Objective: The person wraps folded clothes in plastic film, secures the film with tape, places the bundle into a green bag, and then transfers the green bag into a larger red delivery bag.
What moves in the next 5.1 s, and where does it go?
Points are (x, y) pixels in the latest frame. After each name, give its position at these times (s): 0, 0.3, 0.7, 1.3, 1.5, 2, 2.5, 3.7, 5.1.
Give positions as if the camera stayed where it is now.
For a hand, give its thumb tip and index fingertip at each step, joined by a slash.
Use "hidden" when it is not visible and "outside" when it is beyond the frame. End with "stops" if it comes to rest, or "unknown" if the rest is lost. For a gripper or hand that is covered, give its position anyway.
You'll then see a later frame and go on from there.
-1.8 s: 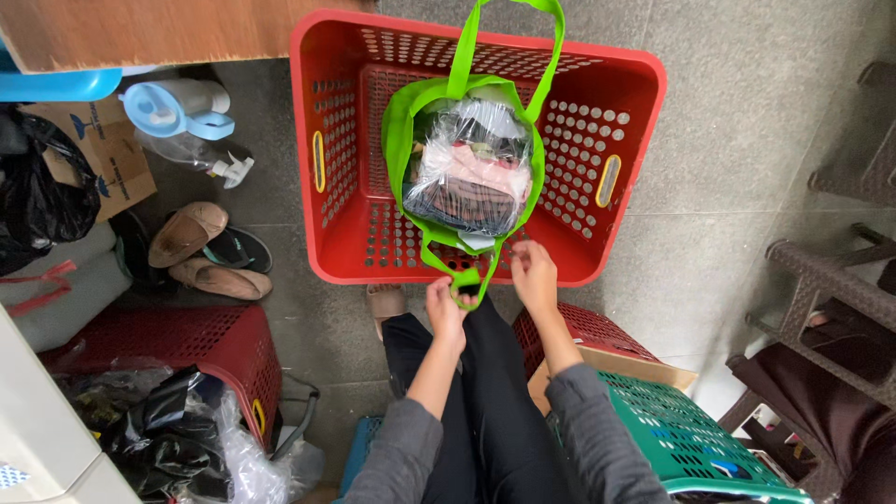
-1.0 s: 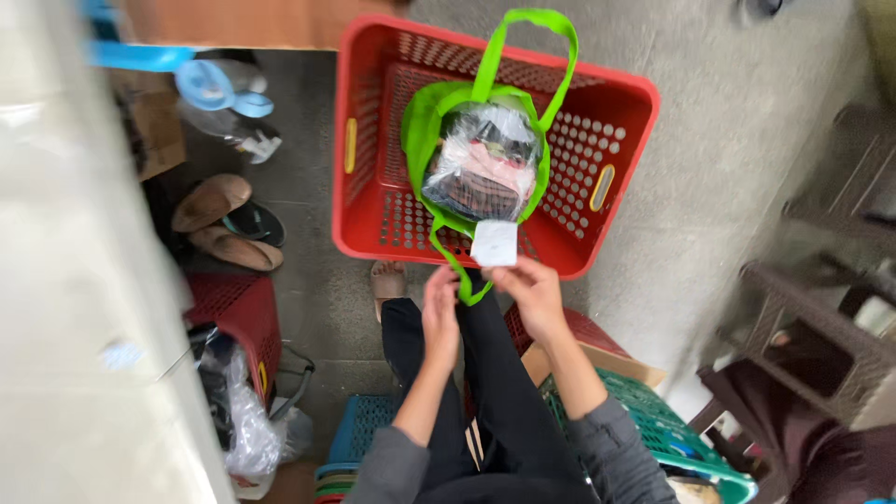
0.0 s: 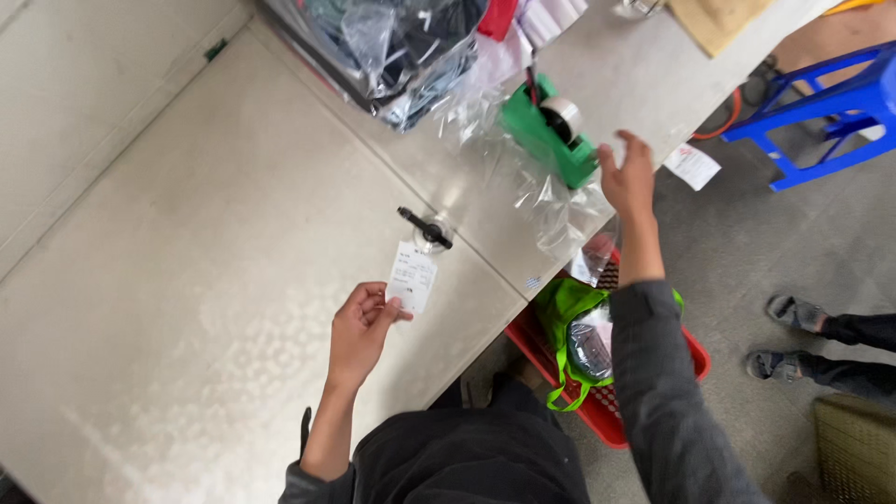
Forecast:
green tote bag: (577, 333) (577, 333) (577, 333) (577, 333) (577, 333) (577, 333) (577, 333) (603, 317) (575, 317)
white paper receipt: (412, 277) (452, 270) (476, 270) (467, 309) (457, 306) (473, 326) (569, 364) (587, 333) hidden
strip of clear tape: hidden hidden (602, 159) (504, 290) (494, 298) (502, 304) hidden hidden hidden
left hand: (397, 307)/(395, 296) (430, 298)/(432, 284) (457, 293)/(457, 279) (454, 311)/(470, 320) (444, 309)/(473, 305) (453, 331)/(480, 320) (552, 362)/(549, 360) (582, 298)/(569, 291) (384, 345)/(417, 343)
right hand: (595, 147)/(613, 135) (606, 140)/(598, 139) (601, 164)/(628, 184) (520, 332)/(578, 314) (502, 321)/(560, 314) (500, 330)/(554, 329) (594, 373)/(628, 397) (613, 362)/(616, 371) (598, 273)/(596, 266)

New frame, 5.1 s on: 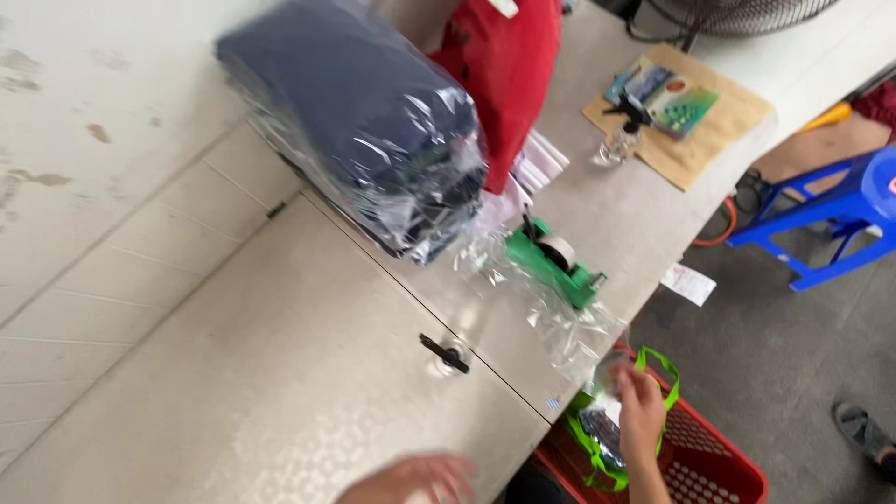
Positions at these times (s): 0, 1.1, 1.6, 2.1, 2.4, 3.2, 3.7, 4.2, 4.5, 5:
large red printed bag: (501, 70) outside (470, 8) (227, 117) outside outside (141, 483) (226, 420) (240, 389) (184, 448)
plastic-wrapped navy clothes bundle: (357, 119) (357, 119) (357, 119) (357, 119) (357, 119) (357, 119) (357, 119) (355, 109) (353, 115) (364, 319)
left hand: (419, 444)/(450, 446) (431, 223)/(400, 160) (397, 171)/(331, 107) (51, 311)/(102, 268) outside outside outside (259, 469)/(240, 458) (275, 393)/(255, 394) (267, 403)/(235, 408)
right hand: (621, 381)/(619, 375) outside unknown

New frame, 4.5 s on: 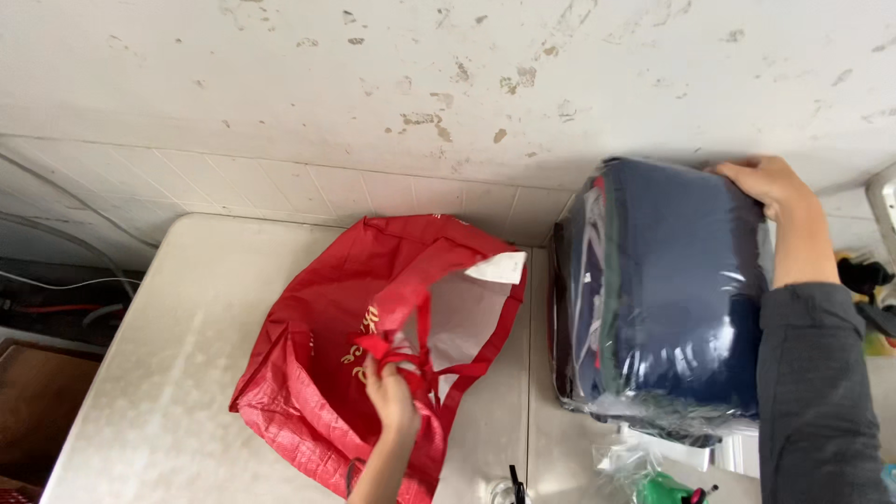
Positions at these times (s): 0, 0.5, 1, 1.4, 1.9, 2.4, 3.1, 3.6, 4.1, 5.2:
large red printed bag: (378, 350) (316, 348) (311, 341) (311, 341) (311, 341) (299, 343) (311, 312) (303, 317) (293, 334) (250, 320)
plastic-wrapped navy clothes bundle: (672, 287) (497, 409) (467, 415) (491, 409) (488, 403) (482, 406) (456, 423) (423, 450) (448, 432) (424, 377)
clear spray bottle with black trigger: (510, 489) (510, 489) (510, 489) outside outside outside stops
left hand: (389, 375)/(377, 356) (378, 374)/(359, 351) (382, 438)/(354, 415) (476, 487)/(470, 431) (485, 476)/(476, 421) (402, 356)/(399, 355) (371, 351)/(418, 290) (334, 359)/(359, 327) (373, 384)/(370, 362) (346, 336)/(339, 337)
right hand: (702, 177)/(725, 189) (445, 304)/(445, 280) (464, 334)/(466, 317) outside outside (521, 356)/(525, 337) (438, 320)/(457, 323) (395, 351)/(415, 343) (519, 392)/(524, 365) (470, 458)/(463, 444)

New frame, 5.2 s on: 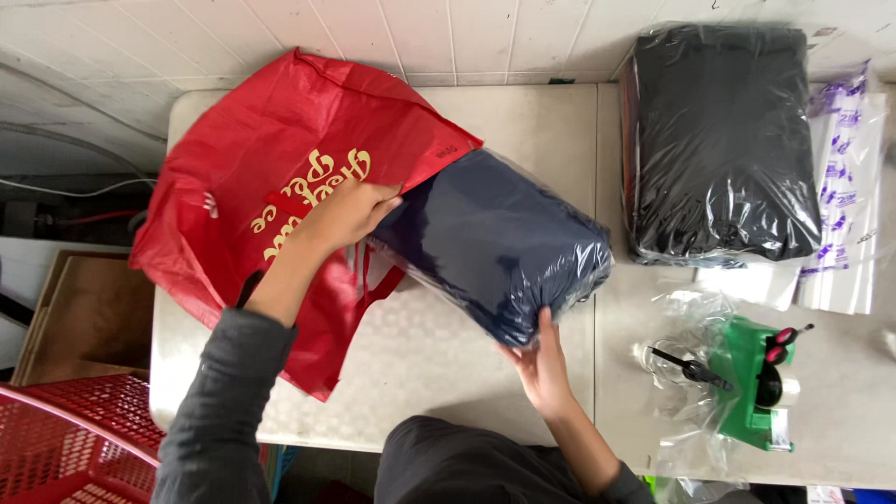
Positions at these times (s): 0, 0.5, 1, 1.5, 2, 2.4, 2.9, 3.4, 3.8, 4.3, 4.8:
large red printed bag: (287, 203) (295, 218) (293, 218) (271, 253) (262, 247) (259, 236) (245, 213) (298, 300) (279, 318) (270, 324) (292, 320)
plastic-wrapped navy clothes bundle: (490, 245) (499, 248) (500, 240) (496, 240) (489, 257) (479, 270) (463, 272) (495, 391) (468, 390) (448, 397) (436, 471)
left hand: (396, 209)/(389, 211) (385, 290)/(385, 286) (392, 262)/(387, 262) (428, 303)/(416, 292) (416, 236)/(378, 182) (397, 222)/(405, 194) (406, 224)/(411, 194) (449, 366)/(446, 340) (464, 310)/(461, 310) (398, 457)/(396, 459) (307, 427)/(333, 411)
right hand: (547, 321)/(534, 308) (539, 322)/(539, 314) (540, 313)/(541, 309) (570, 305)/(559, 308) (582, 269)/(557, 275) (555, 282)/(528, 287) (514, 299)/(509, 304) (559, 420)/(556, 368) (520, 421)/(530, 350) (488, 303)/(479, 277) (441, 361)/(448, 335)

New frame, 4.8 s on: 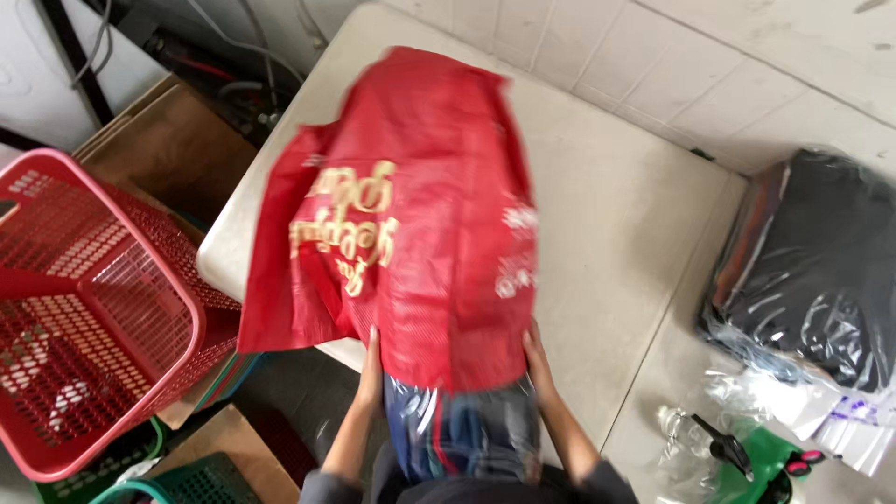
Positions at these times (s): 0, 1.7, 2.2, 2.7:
large red printed bag: (406, 231) (452, 283) (404, 285) (410, 267)
plastic-wrapped navy clothes bundle: (462, 427) (452, 463) (478, 400) (538, 368)
left hand: (374, 330)/(385, 331) (380, 395)/(370, 372) (482, 338)/(442, 331) (509, 334)/(502, 267)
right hand: (522, 330)/(524, 315) (553, 382)/(560, 390) (558, 495)/outside (497, 371)/(492, 374)

